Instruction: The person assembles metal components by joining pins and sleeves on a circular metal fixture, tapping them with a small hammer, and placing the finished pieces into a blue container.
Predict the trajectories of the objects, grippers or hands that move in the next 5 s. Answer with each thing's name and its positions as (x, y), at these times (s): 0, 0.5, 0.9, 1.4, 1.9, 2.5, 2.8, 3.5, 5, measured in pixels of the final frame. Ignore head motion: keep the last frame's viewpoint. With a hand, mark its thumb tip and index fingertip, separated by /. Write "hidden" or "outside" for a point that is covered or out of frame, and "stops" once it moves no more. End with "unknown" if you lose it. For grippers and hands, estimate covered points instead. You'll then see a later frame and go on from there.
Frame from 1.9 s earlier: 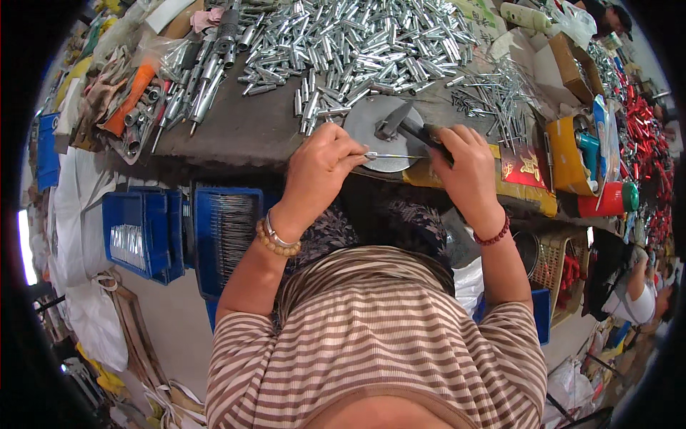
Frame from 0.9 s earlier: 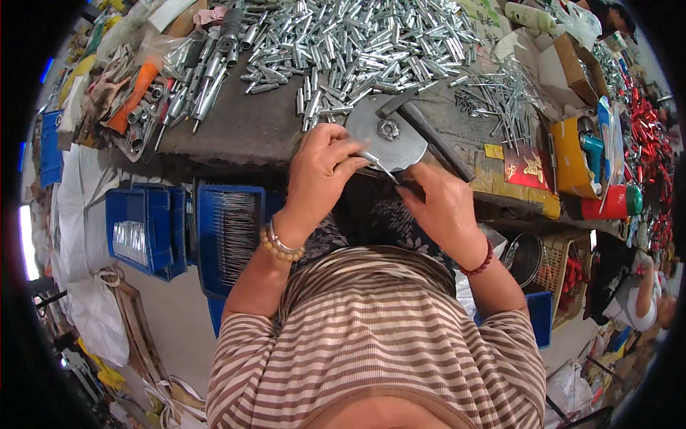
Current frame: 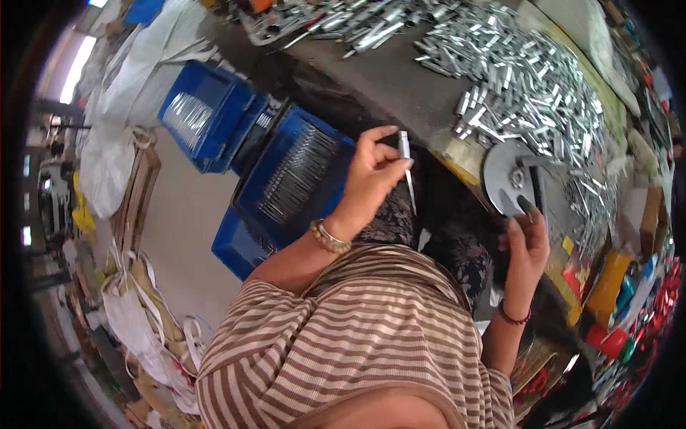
assembled silver sleeve and pin: (407, 166) (302, 141) hidden hidden hidden hidden hidden hidden hidden
silver metal sleeve: hidden hidden hidden hidden (479, 124) (486, 178) stops
thin metal pin: hidden hidden hidden hidden hidden (545, 210) (512, 203) (502, 195) (508, 200)
left hand: (408, 164)/(393, 132) (309, 141)/(296, 137) (291, 132)/(280, 130) (471, 135)/(492, 121) (488, 138)/(494, 113) (480, 178)/(485, 171) (480, 181)/(487, 173) (478, 180)/(483, 173) (483, 184)/(486, 179)
right hand: (510, 221)/(519, 206) (517, 217)/(522, 201) (507, 215)/(511, 200) (500, 222)/(501, 209) (580, 214)/(580, 214) (543, 215)/(553, 208) (516, 217)/(521, 208) (510, 216)/(514, 206) (519, 196)/(528, 192)

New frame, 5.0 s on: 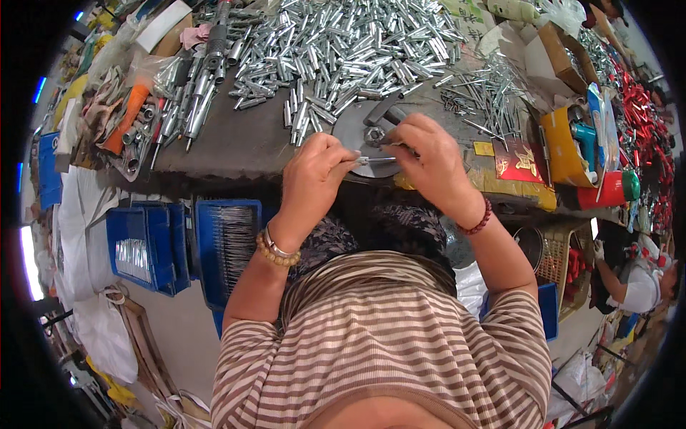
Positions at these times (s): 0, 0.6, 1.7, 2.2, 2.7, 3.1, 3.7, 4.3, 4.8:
small dark hammer: (399, 119) (399, 119) (399, 119) (418, 135) (412, 157) (411, 158) (398, 165) (405, 153) (405, 139)
thin metal pin: (386, 160) hidden hidden (395, 158) (389, 158) (389, 159) (394, 154) (387, 154) (380, 184)
right hand: (393, 149)/(398, 140) (377, 160)/(379, 155) (382, 159)/(375, 150) (432, 158)/(429, 139) (428, 181)/(418, 164) (428, 182)/(411, 167) (423, 189)/(406, 168) (420, 179)/(406, 158) (395, 200)/(402, 185)

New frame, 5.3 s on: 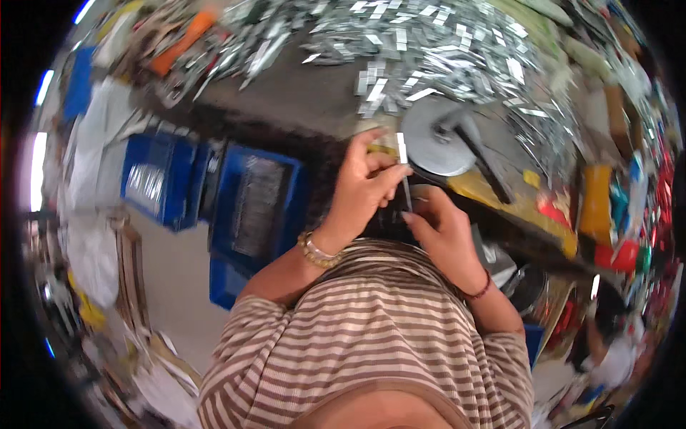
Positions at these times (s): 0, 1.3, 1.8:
left hand: (400, 165)/(385, 132) (257, 123)/(255, 123) (368, 91)/(361, 69)
right hand: (409, 217)/(416, 195) (451, 188)/(451, 172) (493, 170)/(499, 156)

